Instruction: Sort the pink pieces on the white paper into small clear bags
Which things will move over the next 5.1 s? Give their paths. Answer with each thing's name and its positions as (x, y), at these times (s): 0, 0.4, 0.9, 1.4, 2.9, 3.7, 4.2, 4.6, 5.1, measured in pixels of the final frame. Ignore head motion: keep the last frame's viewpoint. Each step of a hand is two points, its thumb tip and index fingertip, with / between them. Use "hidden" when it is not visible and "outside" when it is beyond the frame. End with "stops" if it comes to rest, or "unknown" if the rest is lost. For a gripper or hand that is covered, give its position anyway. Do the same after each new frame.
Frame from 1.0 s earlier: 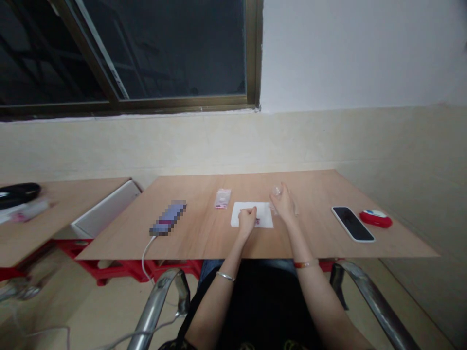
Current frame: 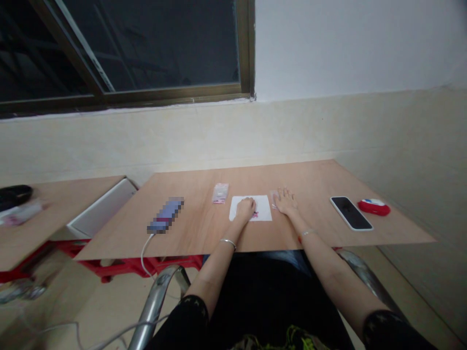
small clear plastic bag: (220, 193) (220, 193) (220, 193) (220, 193) (220, 194) (244, 199) (249, 208) stops
left hand: (254, 202)/(253, 205) (255, 202)/(254, 205) (253, 201)/(253, 205) (246, 194)/(247, 202) (219, 194)/(220, 195) (237, 193)/(235, 192) (250, 198)/(248, 204) (255, 205)/(250, 214) (250, 199)/(251, 211)
right hand: (276, 196)/(281, 189) (276, 195)/(283, 186) (276, 196)/(281, 188) (275, 197)/(279, 190) (270, 197)/(272, 186) (254, 197)/(252, 199) (252, 200)/(252, 204) (248, 201)/(251, 205) (251, 199)/(251, 209)

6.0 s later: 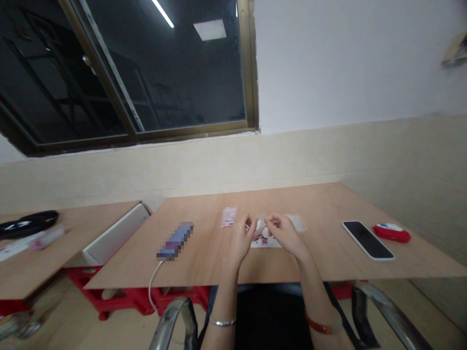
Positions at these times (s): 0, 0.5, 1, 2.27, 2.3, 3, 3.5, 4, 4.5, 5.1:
small clear plastic bag: (260, 229) (264, 226) (269, 220) (271, 212) (274, 211) (289, 220) stops
handful of pink pieces: hidden hidden hidden (256, 237) (259, 238) (243, 233) (246, 226) (246, 226) (247, 227) hidden
left hand: (257, 221)/(256, 228) (262, 225)/(264, 216) (264, 226)/(270, 219) (257, 232)/(259, 224) (256, 234)/(258, 226) (241, 226)/(243, 226) (238, 217)/(246, 221) stops
right hand: (264, 221)/(266, 229) (264, 216)/(265, 219) (274, 209)/(271, 213) (261, 216)/(284, 198) (265, 214)/(287, 198) (286, 224)/(292, 214) (283, 224)/(289, 216) (282, 224)/(289, 215) (281, 223)/(288, 215) (283, 221)/(293, 211)

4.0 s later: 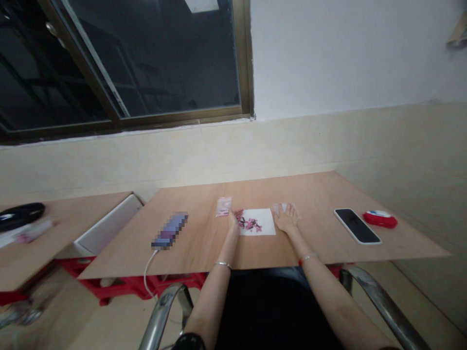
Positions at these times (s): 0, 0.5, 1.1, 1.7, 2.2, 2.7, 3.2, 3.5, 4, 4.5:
small clear plastic bag: (223, 206) (223, 206) (223, 206) (224, 204) (251, 205) (251, 216) (260, 220) (260, 219) stops
right hand: (275, 213)/(283, 204) (275, 212)/(281, 204) (276, 210)/(286, 200) (289, 200)/(286, 200) (263, 204)/(259, 207) (261, 217)/(258, 222) (260, 211)/(256, 214) (261, 210)/(259, 213) (261, 208)/(259, 214) (259, 210)/(256, 216)

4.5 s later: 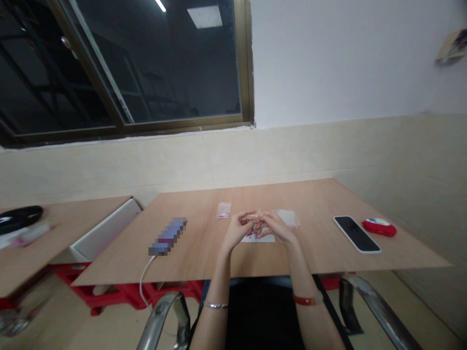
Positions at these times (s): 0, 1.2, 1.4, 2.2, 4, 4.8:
small clear plastic bag: (257, 224) (255, 224) (254, 224) (251, 225) (259, 214) hidden
left hand: (259, 222)/(258, 213) (256, 221)/(252, 213) (256, 220)/(252, 217) (247, 219)/(254, 218) (253, 222)/(255, 224) (266, 216)/(267, 221)
right hand: (258, 217)/(255, 222) (256, 216)/(255, 224) (253, 217)/(254, 225) (254, 218)/(253, 226) (249, 220)/(262, 200) unknown

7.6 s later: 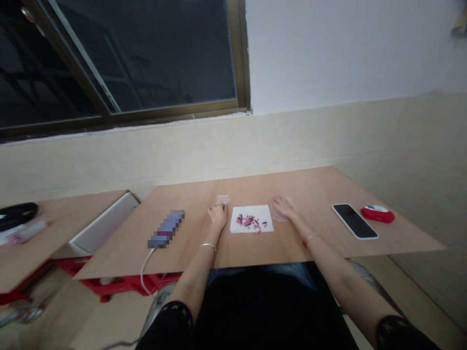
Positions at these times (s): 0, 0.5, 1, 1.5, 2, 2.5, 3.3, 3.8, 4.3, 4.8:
small clear plastic bag: (223, 201) (223, 203) (215, 218) (238, 212) (246, 217) (249, 215) (253, 219) stops
left hand: (226, 206)/(225, 208) (227, 208)/(225, 210) (210, 215)/(214, 212) (230, 210)/(237, 207) (245, 210)/(247, 205) (246, 208)/(247, 207) (253, 211)/(254, 221) (250, 214)/(253, 223) (251, 211)/(251, 224) (247, 216)/(246, 222)
right hand: (271, 202)/(274, 199) (259, 193)/(259, 193) (244, 208)/(243, 215) (246, 206)/(244, 213) (247, 206)/(247, 210) (250, 209)/(247, 214) (250, 210)/(250, 220) (251, 213)/(253, 224) (249, 218)/(252, 227) (254, 215)/(258, 223)

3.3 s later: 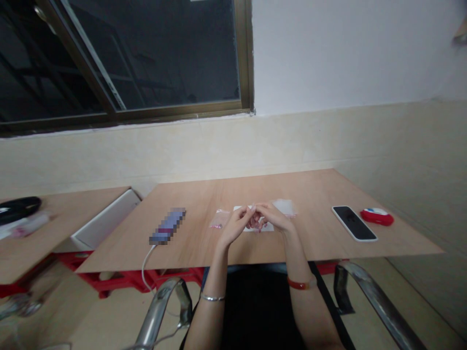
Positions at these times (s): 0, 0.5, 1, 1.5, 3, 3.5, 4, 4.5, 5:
small clear plastic bag: (255, 217) (253, 218) (253, 220) (253, 220) (259, 207) (259, 201) (257, 200) (273, 193) (280, 206)
handful of pink pieces: hidden hidden hidden hidden (259, 209) (249, 213) (248, 220) hidden hidden
left hand: (255, 210)/(255, 219) (251, 213)/(254, 221) (252, 210)/(252, 223) (248, 214)/(247, 220) (252, 215)/(259, 205) (240, 208)/(246, 204) (253, 209)/(256, 205) (246, 207)/(249, 218) (264, 220)/(262, 225)
right hand: (252, 208)/(252, 218) (253, 212)/(254, 222) (250, 216)/(253, 225) (255, 214)/(259, 222) (260, 195)/(257, 201) (254, 199)/(262, 190) (246, 206)/(269, 187) (265, 196)/(272, 186) (284, 212)/(291, 204)

